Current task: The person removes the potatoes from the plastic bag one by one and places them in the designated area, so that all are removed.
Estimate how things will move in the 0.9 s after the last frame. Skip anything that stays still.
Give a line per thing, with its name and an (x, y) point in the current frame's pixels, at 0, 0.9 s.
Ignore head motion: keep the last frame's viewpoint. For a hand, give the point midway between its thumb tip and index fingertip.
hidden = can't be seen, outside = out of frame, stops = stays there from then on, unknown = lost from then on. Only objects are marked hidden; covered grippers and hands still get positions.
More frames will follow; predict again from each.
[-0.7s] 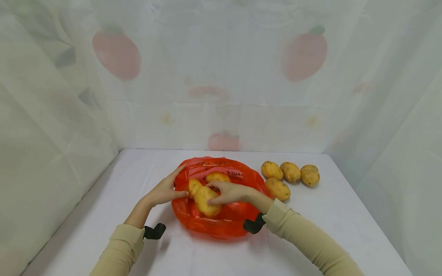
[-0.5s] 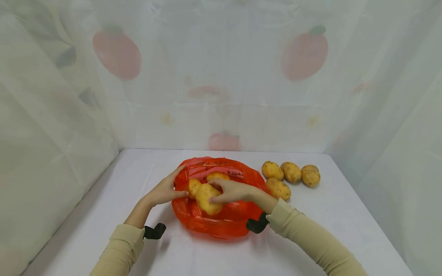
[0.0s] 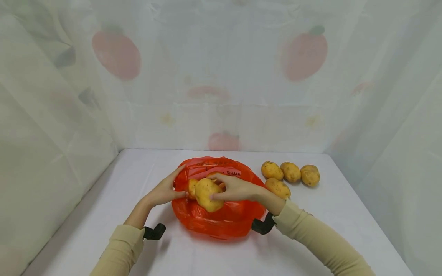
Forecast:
large knobby yellow potato: (209, 195) (224, 183)
right hand: (203, 190) (220, 179)

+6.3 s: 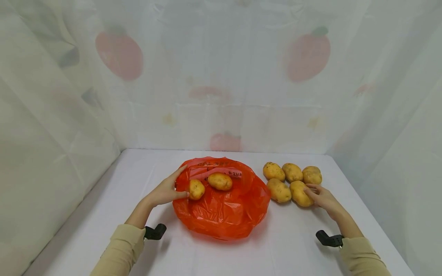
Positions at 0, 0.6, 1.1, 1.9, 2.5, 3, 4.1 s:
right hand: (302, 188) (302, 188) (305, 185) (296, 176) (281, 173) (268, 172) (229, 166)

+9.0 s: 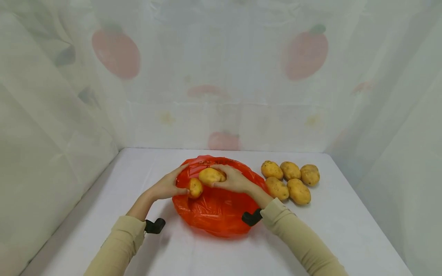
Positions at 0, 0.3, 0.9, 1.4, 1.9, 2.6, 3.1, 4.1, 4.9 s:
long oval yellow potato: (212, 177) (213, 177) (219, 172) (230, 171) (244, 169) (271, 173) (292, 176) (319, 184) (324, 195)
right hand: (206, 176) (207, 176) (213, 172) (225, 171) (240, 170) (269, 174) (290, 178) (320, 185) (323, 194)

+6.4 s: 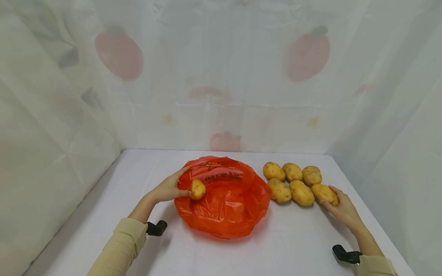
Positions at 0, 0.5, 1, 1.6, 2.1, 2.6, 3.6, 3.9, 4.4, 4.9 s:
right hand: (322, 195) (324, 193) (327, 183) (312, 179) (296, 178) (282, 175) (243, 174) (232, 174) (217, 169) (205, 166)

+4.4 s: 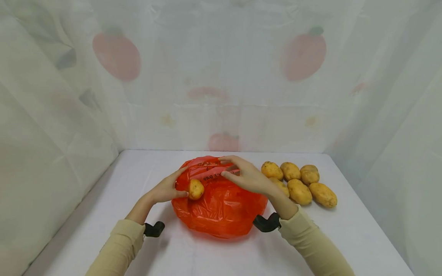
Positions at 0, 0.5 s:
right hand: (215, 169) (204, 166)

